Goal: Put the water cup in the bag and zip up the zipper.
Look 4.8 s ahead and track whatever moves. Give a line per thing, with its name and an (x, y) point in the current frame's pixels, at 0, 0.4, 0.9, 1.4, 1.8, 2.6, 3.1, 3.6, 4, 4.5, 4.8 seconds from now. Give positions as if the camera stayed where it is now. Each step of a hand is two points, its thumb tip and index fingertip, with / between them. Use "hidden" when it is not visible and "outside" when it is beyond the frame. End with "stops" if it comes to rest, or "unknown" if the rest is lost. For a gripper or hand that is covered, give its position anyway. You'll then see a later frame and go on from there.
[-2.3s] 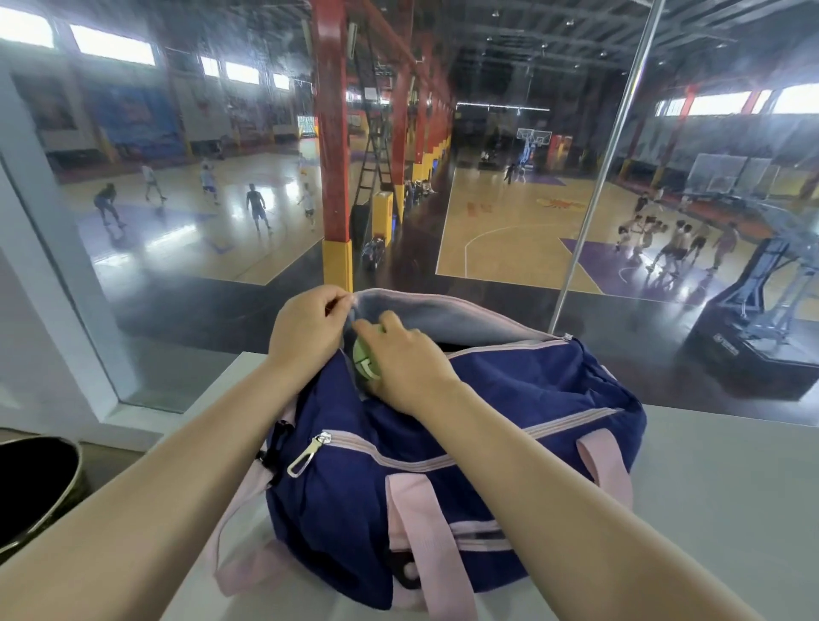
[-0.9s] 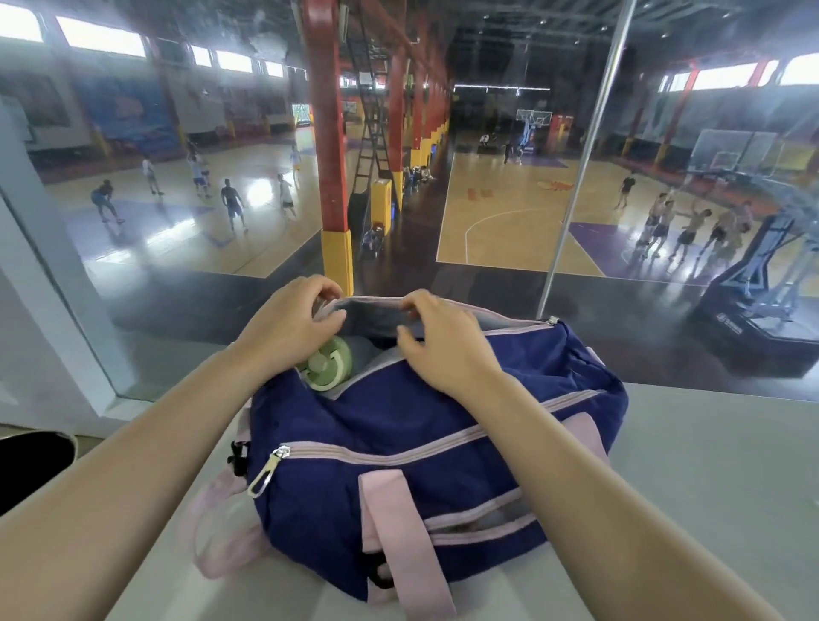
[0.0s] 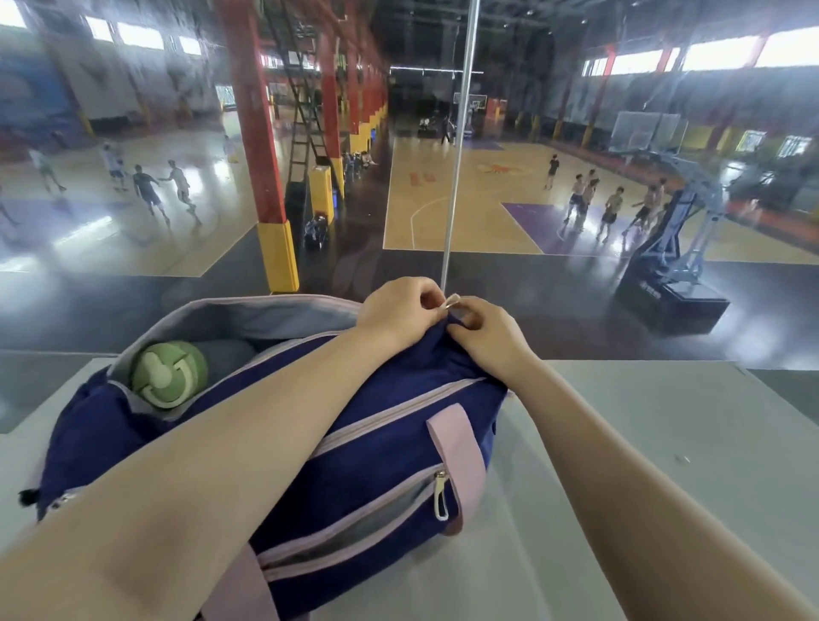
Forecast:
navy duffel bag with pink straps: (282, 448) (281, 449) (296, 456) (299, 440) (302, 435) (251, 470) (261, 487) (267, 492) (284, 464) (291, 458) (277, 461)
left hand: (448, 308)/(444, 308) (438, 313)/(429, 315) (277, 323)/(283, 330) (143, 344)/(168, 346) (25, 371)/(71, 377) (138, 590)/(165, 547) outside (11, 610)/(16, 547) (28, 566)/(28, 516) (79, 516)/(63, 492) (72, 520)/(55, 505)
right hand: (455, 326)/(442, 312) (447, 328)/(440, 327) (406, 320)/(390, 297) (324, 321)/(312, 328) (334, 318)/(324, 326) (275, 493)/(259, 493) (297, 566)/(291, 558) (93, 554)/(106, 539) (59, 527)/(109, 493) (152, 490)/(167, 479) (446, 398)/(464, 413)

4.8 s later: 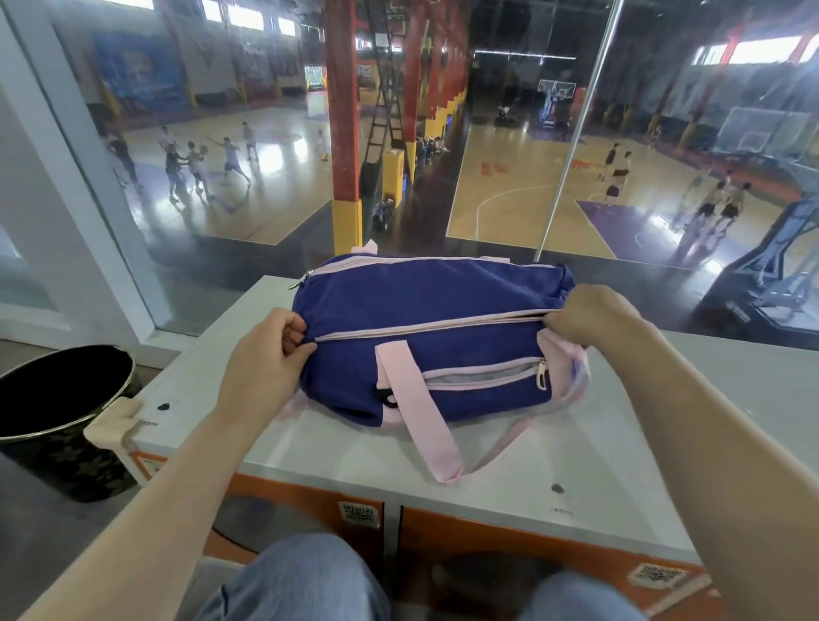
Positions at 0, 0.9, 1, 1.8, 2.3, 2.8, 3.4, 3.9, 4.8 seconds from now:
navy duffel bag with pink straps: (433, 337) (432, 335) (432, 328) (439, 318) (440, 323) (441, 330) (445, 329) (439, 337) (443, 338)
left hand: (310, 348)/(305, 335) (348, 307)/(359, 257) (344, 297)/(359, 247) (338, 264)/(360, 214) (329, 287)/(358, 230) (409, 272)/(440, 251) (504, 250)/(503, 226) (540, 284)/(532, 268) (348, 274)/(352, 270)
right hand: (554, 317)/(568, 329) (441, 312)/(441, 250) (440, 290)/(441, 239) (392, 285)/(389, 266) (344, 282)/(362, 287) (535, 257)/(538, 242) (551, 272)/(548, 286) (552, 280)/(548, 290) (541, 277)/(542, 252)

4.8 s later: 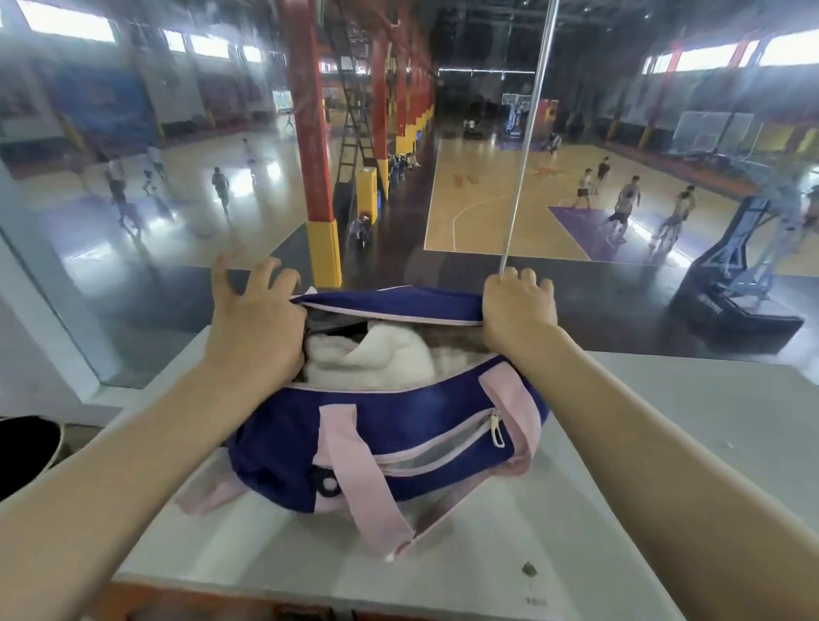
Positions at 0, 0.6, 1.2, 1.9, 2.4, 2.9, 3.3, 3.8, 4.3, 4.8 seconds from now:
navy duffel bag with pink straps: (390, 397) (386, 399) (381, 400) (369, 399) (372, 395) (388, 393) (379, 400) (377, 396) stops
left hand: (276, 335)/(282, 330) (235, 359)/(248, 351) (368, 354)/(367, 342) (542, 364)/(512, 352) (502, 354)/(485, 355) (303, 366)/(297, 377) (182, 418)/(179, 430) (391, 381)/(384, 377) (510, 430)/(475, 413) (474, 420)/(460, 408)
right hand: (495, 318)/(495, 290) (351, 304)/(340, 303) (430, 316)/(435, 296) (534, 346)/(540, 332) (526, 349)/(537, 346) (544, 349)/(542, 340) (542, 352)/(543, 342) (546, 369)/(555, 354) (529, 390)/(539, 409) (519, 383)/(529, 379)

